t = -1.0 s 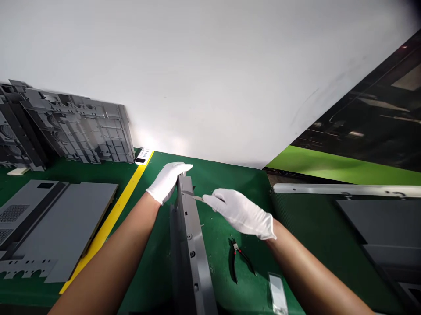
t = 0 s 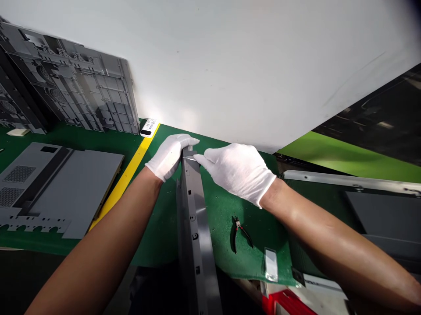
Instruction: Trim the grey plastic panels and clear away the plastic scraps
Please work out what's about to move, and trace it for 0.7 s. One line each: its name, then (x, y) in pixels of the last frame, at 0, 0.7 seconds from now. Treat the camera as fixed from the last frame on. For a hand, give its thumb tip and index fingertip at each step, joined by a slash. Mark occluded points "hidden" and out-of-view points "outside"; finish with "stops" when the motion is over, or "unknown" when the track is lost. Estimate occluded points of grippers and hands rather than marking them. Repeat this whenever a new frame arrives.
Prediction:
slim trimming knife: (195, 158) (192, 168)
right hand: (196, 157)/(214, 167) (194, 166)/(215, 176)

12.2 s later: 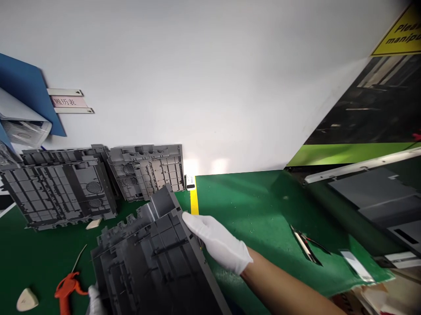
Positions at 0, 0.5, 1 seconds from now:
grey ribbed plastic panel: (155, 267) (150, 277) (148, 280)

